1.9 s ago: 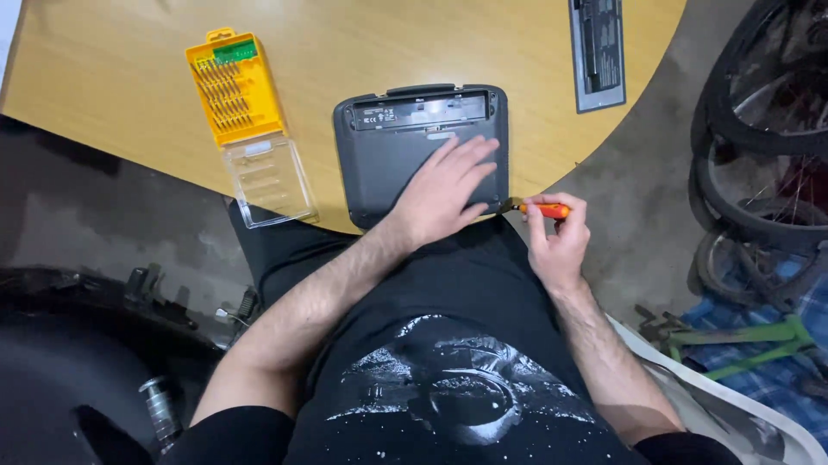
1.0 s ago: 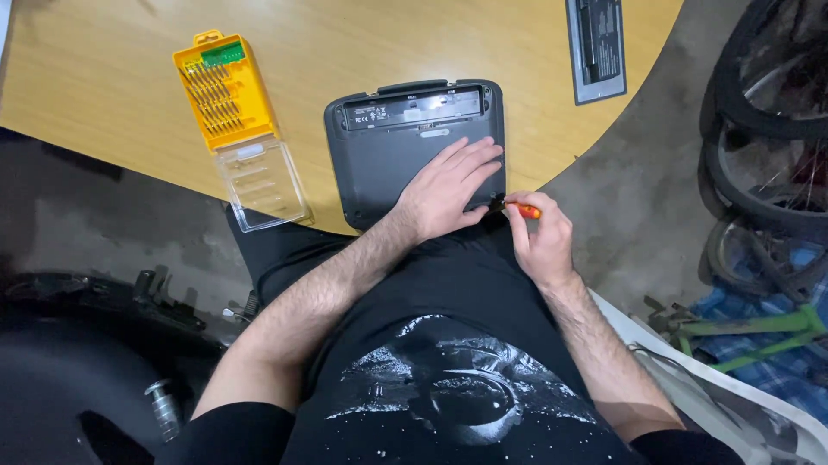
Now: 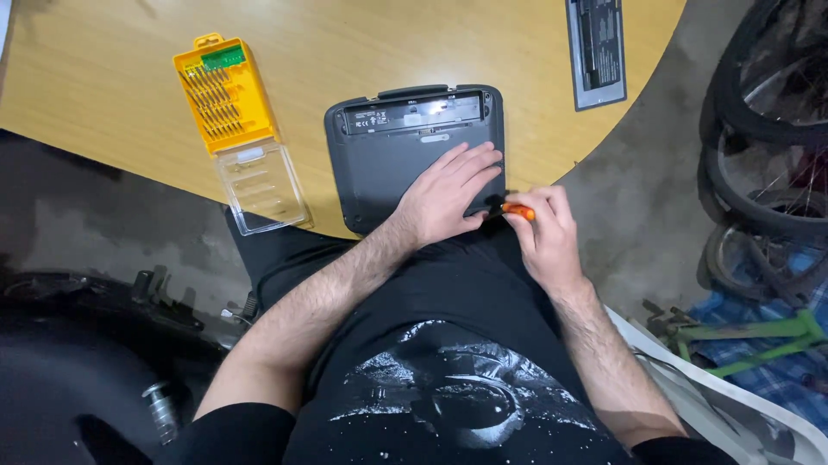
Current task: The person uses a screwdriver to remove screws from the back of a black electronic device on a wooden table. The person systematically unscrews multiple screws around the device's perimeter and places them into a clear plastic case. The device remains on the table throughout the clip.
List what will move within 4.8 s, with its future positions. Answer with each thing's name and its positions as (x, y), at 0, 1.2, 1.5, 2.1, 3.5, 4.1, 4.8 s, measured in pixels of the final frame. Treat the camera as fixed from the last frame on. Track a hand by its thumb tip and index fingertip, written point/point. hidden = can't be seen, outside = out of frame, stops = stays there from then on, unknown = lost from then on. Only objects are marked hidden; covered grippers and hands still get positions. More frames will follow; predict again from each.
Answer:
orange-handled screwdriver: (515, 211) (519, 214) (521, 212) (516, 212) (518, 210) (544, 210) (546, 207)
left hand: (485, 212)/(498, 168) (517, 218)/(518, 202) (516, 215)/(517, 202) (512, 215)/(508, 203) (497, 225)/(512, 178) (490, 221)/(490, 182) (489, 219)/(490, 184)
right hand: (507, 212)/(510, 196) (525, 213)/(519, 203) (515, 214)/(517, 202) (521, 214)/(521, 199) (538, 211)/(515, 198) (537, 204)/(552, 193) (539, 202)/(553, 191)

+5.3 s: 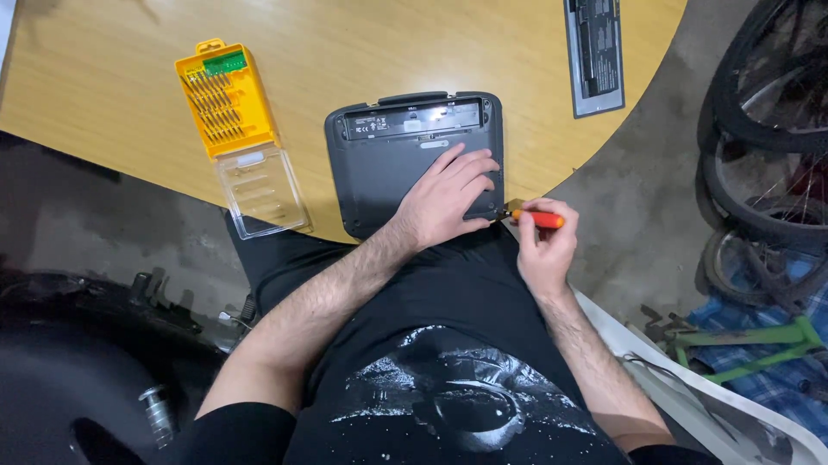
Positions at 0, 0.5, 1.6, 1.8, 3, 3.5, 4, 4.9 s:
orange-handled screwdriver: (533, 217) (519, 220) (546, 210) (543, 201) (485, 185) (482, 184) (507, 186) (503, 215)
tiny screw: hidden hidden hidden (491, 207) (357, 201) (252, 228) hidden hidden
left hand: (486, 223)/(487, 188) (506, 222)/(509, 210) (493, 225)/(497, 195) (497, 223)/(490, 190) (355, 198)/(356, 200) (256, 226)/(249, 232) (259, 227)/(225, 214) (362, 221)/(360, 211)
right hand: (524, 210)/(541, 205) (512, 226)/(524, 208) (535, 205)/(542, 201) (542, 196)/(544, 192) (478, 184)/(486, 173) (473, 181)/(482, 172) (499, 179)/(508, 173) (498, 209)/(511, 204)

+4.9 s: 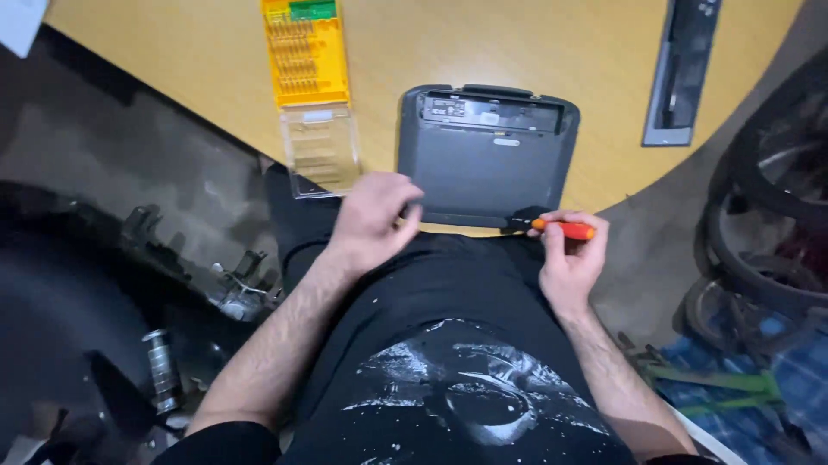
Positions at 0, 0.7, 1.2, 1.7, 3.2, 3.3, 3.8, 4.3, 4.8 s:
orange-handled screwdriver: (556, 227) (534, 236) (525, 249) (523, 221) stops
left hand: (417, 205)/(420, 196) (491, 230)/(504, 199) (489, 228)/(502, 199) (494, 220)/(509, 187) (518, 226)/(513, 212) (519, 221)/(512, 216) (523, 219)/(518, 208) (520, 221)/(526, 210) (519, 220)/(515, 212)
right hand: (553, 221)/(568, 219) (519, 230)/(533, 230) (511, 242)/(519, 242) (518, 224)/(525, 207) (519, 223)/(524, 212) (529, 221)/(524, 213) (523, 226)/(524, 211) (522, 225)/(539, 215) (536, 223)/(525, 213)

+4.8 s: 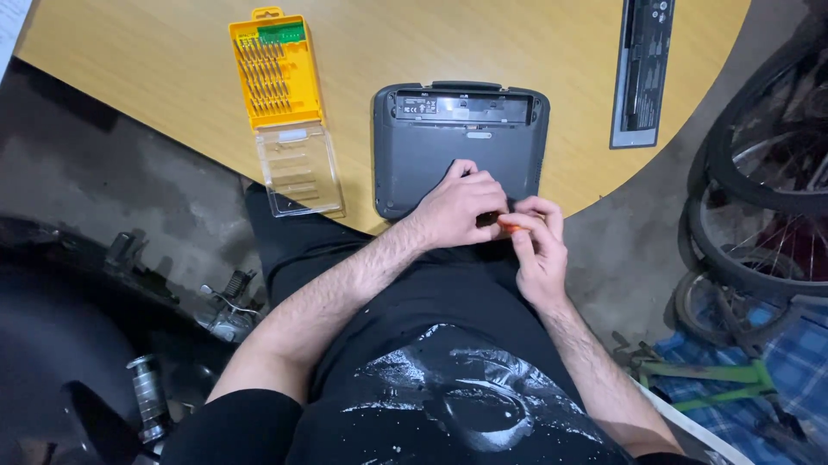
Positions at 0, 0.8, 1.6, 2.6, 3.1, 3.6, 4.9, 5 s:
orange-handled screwdriver: (510, 227) (512, 223) (532, 211) (530, 207) (532, 206) (516, 216) (378, 221) (375, 220)
tiny screw: hidden hidden (487, 212) (417, 213) (285, 203) hidden hidden hidden
left hand: (501, 226)/(497, 219) (501, 230)/(499, 210) (495, 222)/(490, 195) (419, 211)/(415, 209) (283, 207)/(274, 208) (348, 209)/(346, 196) (392, 222)/(388, 191) (391, 221)/(387, 190)
right hand: (517, 228)/(506, 218) (498, 225)/(506, 209) (544, 209)/(542, 200) (541, 207)/(542, 199) (541, 202)/(544, 196) (515, 212)/(523, 206) (381, 236)/(376, 224) (378, 233)/(370, 224)

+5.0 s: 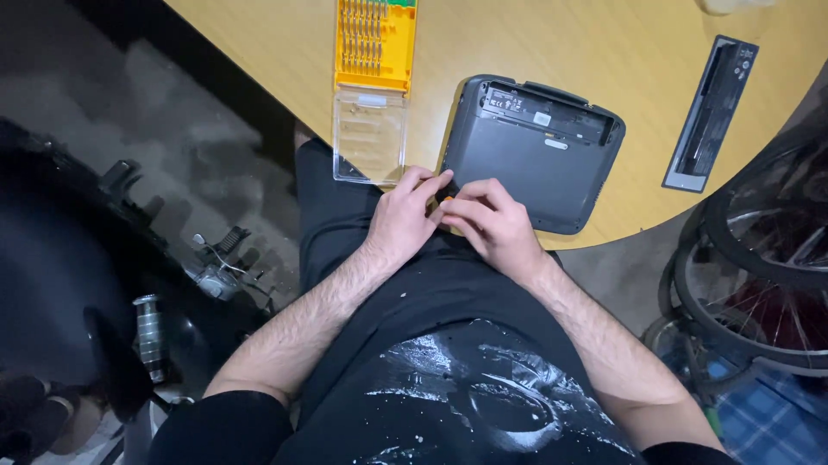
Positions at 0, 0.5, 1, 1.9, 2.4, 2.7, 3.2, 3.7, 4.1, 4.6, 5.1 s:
orange-handled screwdriver: (448, 201) (462, 201) (469, 208) (466, 208) (454, 210) (454, 208) (462, 209) (471, 204) (498, 183) stops
left hand: (443, 207)/(450, 174) (456, 209)/(457, 148) (452, 208)/(457, 154) (454, 214)/(465, 154) (456, 216)/(461, 159) (448, 217)/(452, 161) (459, 219)/(457, 163) (460, 208)/(457, 163) (449, 210)/(445, 179) (449, 200)/(451, 198) (453, 205)/(452, 195)
right hand: (447, 215)/(443, 204) (453, 208)/(451, 187) (456, 210)/(449, 199) (461, 210)/(456, 200) (447, 220)/(448, 197) (449, 217)/(447, 195) (454, 215)/(448, 193) (453, 206)/(453, 190) (492, 176)/(506, 171) (508, 174)/(518, 167) (506, 172)/(515, 166)

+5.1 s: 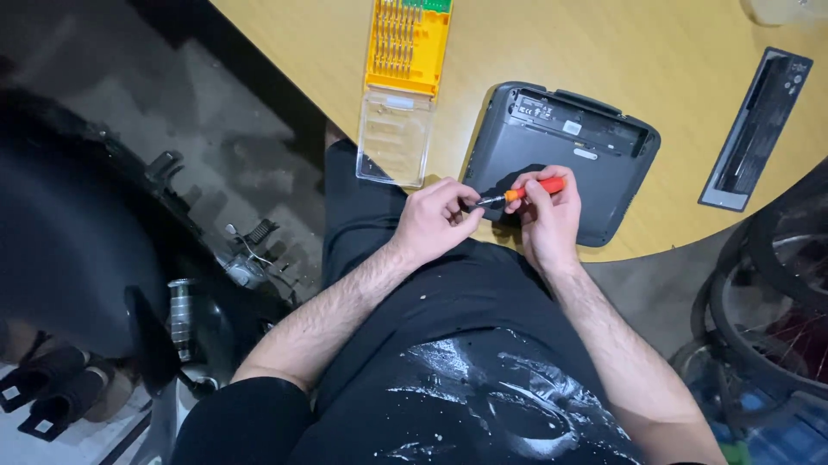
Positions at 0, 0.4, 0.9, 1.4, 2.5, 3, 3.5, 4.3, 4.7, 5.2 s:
orange-handled screwdriver: (528, 190) (528, 191) (529, 189) (530, 190) (533, 193) (608, 213) (646, 258) stops
black netbook-like electronic device: (560, 164) (560, 164) (560, 164) (560, 164) (560, 164) (560, 164) (551, 166) (556, 167) (552, 183) (551, 188)
tiny screw: (479, 204) (486, 202) (381, 170) (367, 161) hidden hidden hidden hidden hidden hidden
left hand: (477, 209)/(476, 200) (480, 204)/(486, 199) (376, 172)/(376, 172) (368, 165)/(363, 162) (370, 161)/(360, 125) (499, 205)/(507, 159) (460, 213)/(473, 157) (468, 218)/(463, 162) (463, 219)/(464, 178) (473, 225)/(510, 145)
right hand: (532, 179)/(542, 174) (530, 179)/(540, 174) (533, 177)/(543, 174) (534, 179)/(543, 176) (535, 183)/(543, 177) (607, 197)/(615, 185) (608, 244)/(635, 251) (606, 237)/(634, 248) (606, 249)/(635, 260) (602, 252)/(632, 261)

